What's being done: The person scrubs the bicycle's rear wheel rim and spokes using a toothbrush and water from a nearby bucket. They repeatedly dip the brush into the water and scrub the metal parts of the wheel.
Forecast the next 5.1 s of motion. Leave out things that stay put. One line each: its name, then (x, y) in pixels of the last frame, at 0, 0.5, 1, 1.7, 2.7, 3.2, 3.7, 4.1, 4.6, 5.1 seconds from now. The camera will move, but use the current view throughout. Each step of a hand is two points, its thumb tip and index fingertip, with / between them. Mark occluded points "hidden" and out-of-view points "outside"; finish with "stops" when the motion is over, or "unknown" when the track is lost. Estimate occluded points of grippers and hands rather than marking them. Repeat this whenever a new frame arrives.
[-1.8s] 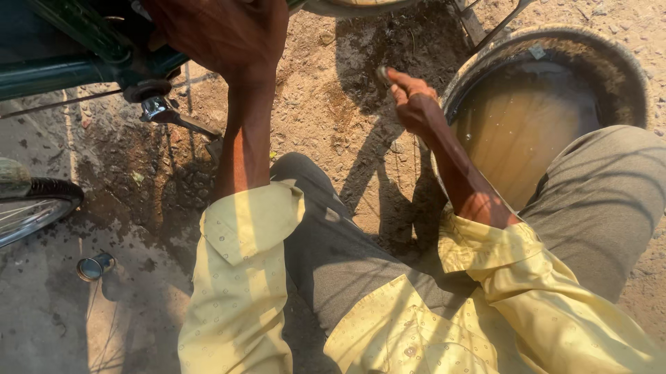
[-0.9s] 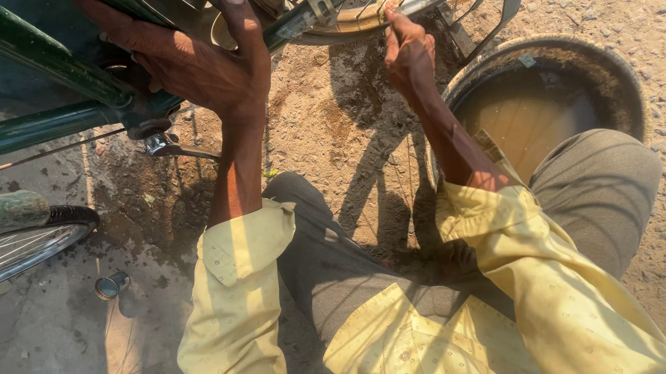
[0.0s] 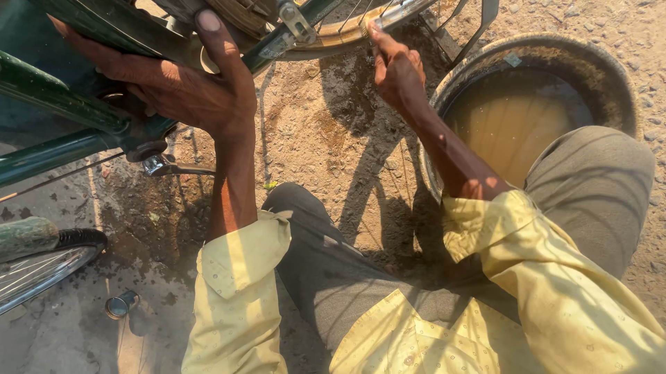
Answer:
white toothbrush: (380, 42) (365, 55) (370, 53) (387, 43) (386, 47) (388, 42) (386, 41) (372, 49) (341, 93) (403, 71)
left hand: (206, 43)/(76, 40) (205, 42)/(68, 34) (211, 45)/(72, 34) (207, 43)/(84, 47) (207, 41)/(76, 38) (208, 36)/(83, 42) (213, 45)/(79, 39) (205, 38)/(71, 31) (209, 34)/(60, 29) (211, 42)/(89, 48)
right hand: (383, 53)/(375, 34) (377, 61)/(373, 47) (393, 62)/(390, 48) (383, 64)/(377, 58) (396, 56)/(385, 38) (388, 43)/(381, 29) (378, 48)/(372, 33) (378, 45)/(370, 29) (346, 85)/(347, 99) (403, 76)/(402, 69)

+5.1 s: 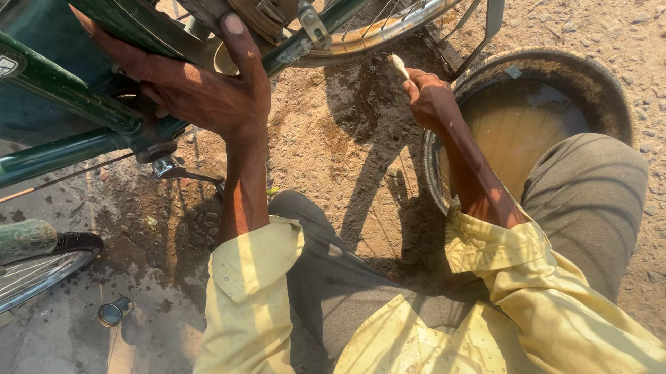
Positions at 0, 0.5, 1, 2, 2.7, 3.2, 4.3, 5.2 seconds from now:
white toothbrush: (407, 76) (399, 45) (400, 46) (384, 54) (407, 43) (403, 36) (395, 31) (379, 35)
left hand: (227, 39)/(105, 40) (225, 39)/(106, 35) (234, 47)/(109, 40) (229, 43)/(112, 42) (227, 39)/(97, 32) (221, 42)/(106, 38) (229, 48)/(104, 38) (225, 52)/(121, 47)
right hand: (406, 80)/(405, 74) (404, 51)/(406, 44) (401, 60)/(400, 42) (397, 74)/(389, 63) (399, 59)/(394, 52) (403, 55)/(398, 34) (394, 47)/(385, 37) (388, 53)/(375, 40)

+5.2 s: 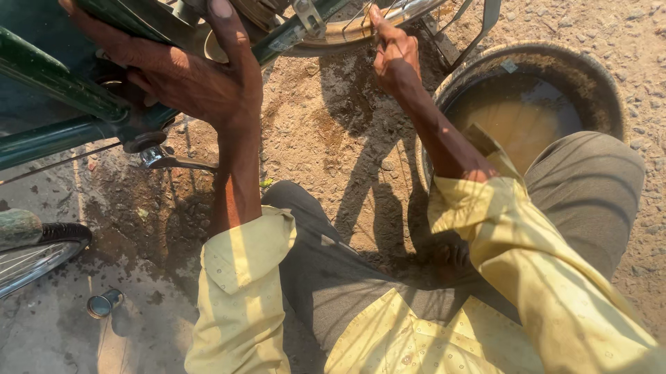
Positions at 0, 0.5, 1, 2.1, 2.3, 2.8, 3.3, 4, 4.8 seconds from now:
white toothbrush: (377, 26) (378, 29) (383, 77) (390, 36) (370, 58) (382, 47) (391, 38) (346, 58) (387, 40)
left hand: (217, 41)/(108, 34) (216, 19)/(111, 25) (225, 24)/(102, 6) (221, 52)/(105, 41) (199, 49)/(109, 44) (182, 32)/(84, 19) (205, 37)/(80, 31) (205, 42)/(80, 28) (206, 29)/(83, 26)
right hand: (385, 45)/(372, 31) (377, 50)/(369, 38) (379, 97)/(381, 75) (395, 64)/(389, 40) (392, 66)/(384, 44) (386, 63)/(378, 52) (385, 65)/(377, 50) (373, 68)/(363, 60) (383, 54)/(372, 43)

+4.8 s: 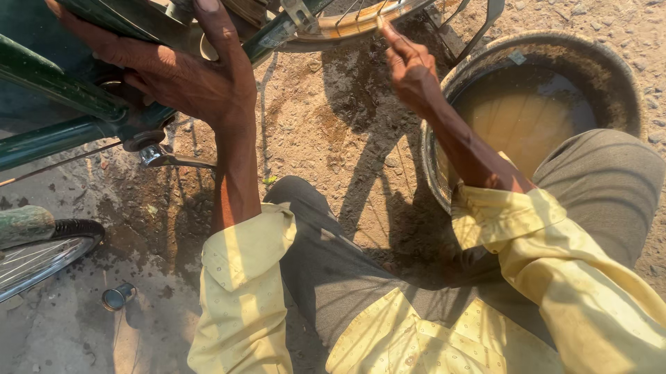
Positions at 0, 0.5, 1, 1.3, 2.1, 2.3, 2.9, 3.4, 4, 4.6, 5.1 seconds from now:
white toothbrush: (388, 38) (395, 35) (344, 54) (363, 56) (487, 129) (484, 96) (375, 125) hidden hidden hidden (329, 144)
left hand: (201, 33)/(80, 32) (202, 34)/(88, 35) (217, 45)/(83, 28) (214, 37)/(91, 24) (220, 82)/(148, 83) (230, 101)/(166, 101) (258, 114)/(197, 112) unknown
right hand: (384, 53)/(373, 42) (391, 57)/(377, 34) (377, 64)/(365, 53) (373, 60)/(364, 40) (494, 119)/(493, 108) (489, 92)/(494, 74) (377, 139)/(375, 125) (351, 185)/(351, 188) (363, 92)/(362, 97) (386, 44)/(382, 39) (345, 143)/(341, 135)

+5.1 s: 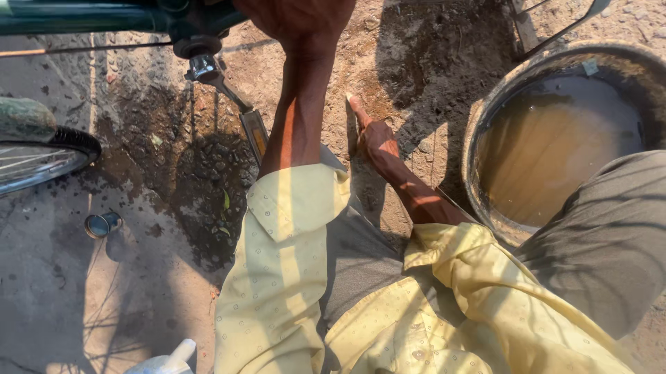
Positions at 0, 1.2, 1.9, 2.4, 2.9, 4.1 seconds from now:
white toothbrush: (357, 112) (497, 2) outside (466, 13) (456, 43) (465, 19)
right hand: (374, 114)/(370, 106) (503, 10)/outside (471, 33)/(473, 11) (474, 30)/(472, 13) (447, 73)/(453, 33) (475, 26)/(471, 12)

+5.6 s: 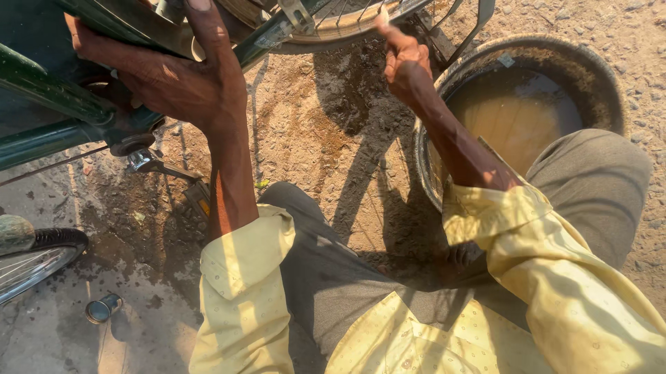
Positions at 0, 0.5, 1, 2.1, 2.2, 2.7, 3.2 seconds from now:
white toothbrush: (388, 28) (404, 61) (403, 29) (389, 24) (380, 37) (370, 41) (387, 71)
left hand: (194, 21)/(74, 19) (189, 20)/(72, 27) (196, 35)/(80, 24) (186, 21)/(75, 24) (186, 22)/(74, 21) (190, 27)/(80, 26) (198, 27)/(76, 31)
right hand: (394, 52)/(379, 47) (419, 67)/(412, 27) (405, 32)/(402, 11) (396, 37)/(389, 34) (393, 45)/(381, 27) (383, 60)/(378, 41) (377, 90)/(372, 83)

